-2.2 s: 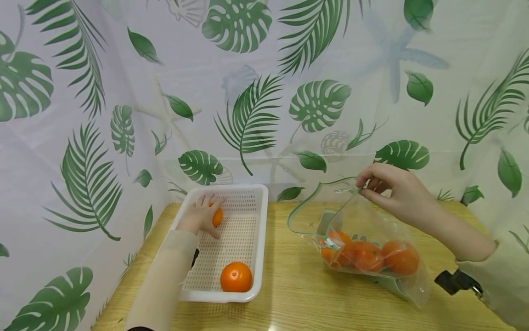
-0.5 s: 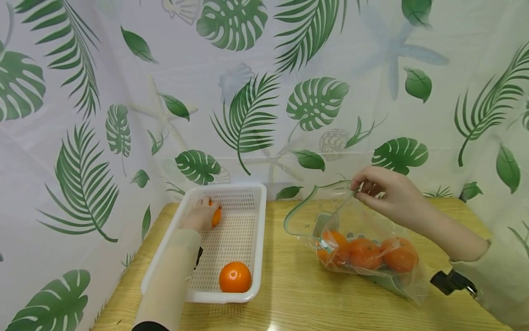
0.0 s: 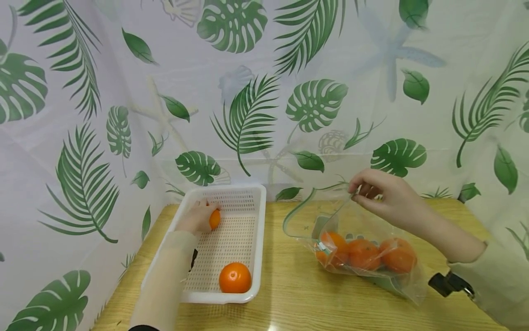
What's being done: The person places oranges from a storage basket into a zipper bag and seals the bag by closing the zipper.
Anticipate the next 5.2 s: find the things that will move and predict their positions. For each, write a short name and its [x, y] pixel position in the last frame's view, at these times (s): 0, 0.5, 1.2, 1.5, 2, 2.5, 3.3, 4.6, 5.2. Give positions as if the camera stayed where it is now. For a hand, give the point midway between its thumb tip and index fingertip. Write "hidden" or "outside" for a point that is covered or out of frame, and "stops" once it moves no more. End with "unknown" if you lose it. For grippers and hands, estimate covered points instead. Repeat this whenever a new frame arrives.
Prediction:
orange: [211, 218] [210, 219] [214, 219] [217, 217] [220, 213] [226, 209] [242, 209] [272, 213] [285, 215]
left hand: [228, 214] [228, 217] [232, 218] [233, 217] [236, 212] [241, 209] [256, 210] [283, 215] [295, 217]

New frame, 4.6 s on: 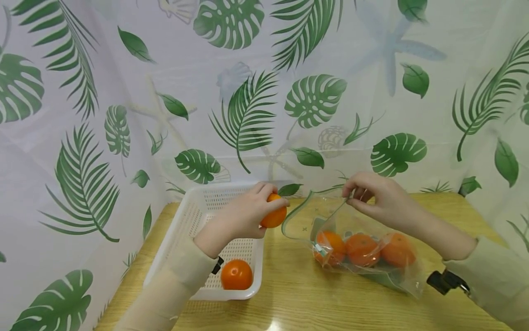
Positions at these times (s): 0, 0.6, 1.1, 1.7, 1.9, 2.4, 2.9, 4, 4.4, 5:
orange: [272, 211] [285, 212] [296, 214] [305, 216] [309, 213] [320, 214] [323, 214] [323, 222] [313, 224] [313, 224]
left hand: [283, 212] [295, 214] [305, 215] [314, 217] [317, 213] [328, 214] [330, 208] [334, 203] [312, 203] [281, 210]
right hand: [347, 198] [346, 197] [348, 197] [350, 192] [351, 191] [351, 191] [351, 189] [349, 171] stops

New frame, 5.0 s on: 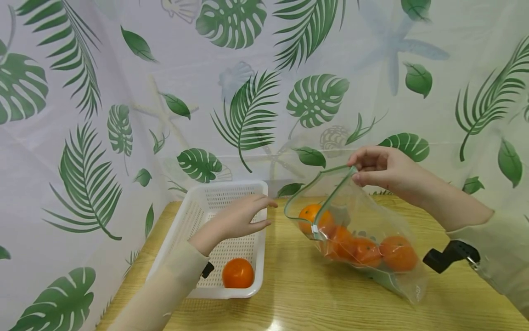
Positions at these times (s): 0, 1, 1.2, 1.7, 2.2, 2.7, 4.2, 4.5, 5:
left hand: [282, 210] [263, 223] [261, 226] [256, 236] [259, 252] [256, 264] [249, 271] [247, 271] [248, 267]

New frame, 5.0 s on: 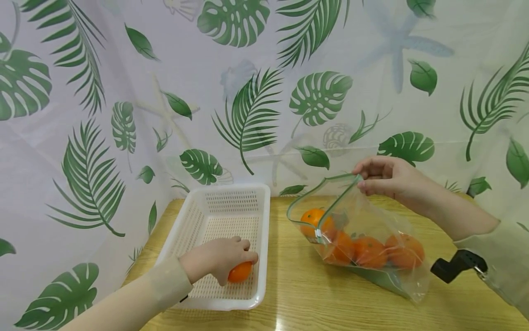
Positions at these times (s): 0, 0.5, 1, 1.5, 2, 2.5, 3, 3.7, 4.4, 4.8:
orange: [239, 268] [242, 258] [243, 243] [245, 231] [251, 220] [253, 213] [256, 206] [275, 199] [303, 193] [316, 196]
left hand: [248, 265] [251, 254] [253, 240] [255, 229] [259, 218] [262, 212] [267, 206] [283, 201] [308, 195] [324, 199]

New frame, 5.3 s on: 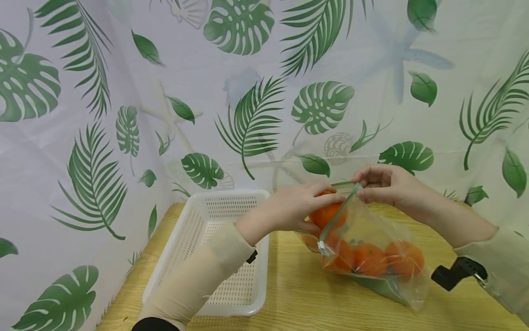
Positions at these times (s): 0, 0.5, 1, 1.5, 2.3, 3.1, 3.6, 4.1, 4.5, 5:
orange: [315, 237] [315, 237] [315, 237] [315, 237] [315, 237] [323, 254] [322, 256] [322, 254] [325, 254] [328, 254]
orange: [327, 211] [336, 219] [339, 222] [342, 224] [377, 232] [373, 240] [372, 240] [373, 239] [373, 239] [367, 242]
left hand: [334, 212] [340, 216] [339, 211] [337, 213] [319, 197] [327, 201] [328, 205] [330, 210] [331, 206] [326, 201]

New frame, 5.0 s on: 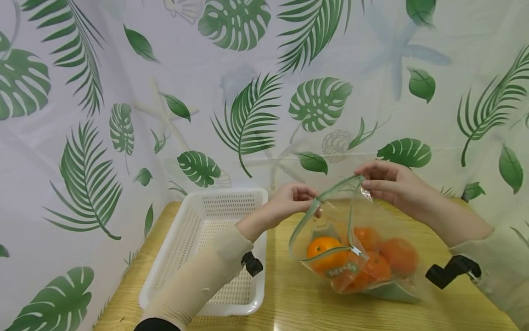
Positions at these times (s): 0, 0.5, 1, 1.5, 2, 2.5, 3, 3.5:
clear zipper bag with green print: [359, 239] [351, 236] [334, 227] [329, 219] [321, 210] [324, 211] [326, 210] [330, 216]
orange: [326, 255] [323, 251] [316, 237] [316, 230] [326, 226] [352, 206] [347, 205] [357, 219]
orange: [365, 240] [352, 236] [330, 226] hidden hidden hidden hidden hidden
left hand: [324, 199] [320, 192] [309, 175] [303, 168] [294, 164] [279, 161] [271, 162] [268, 170]
right hand: [361, 177] [362, 178] [368, 186] [359, 214] [365, 208] [388, 178] [392, 155] [393, 149]

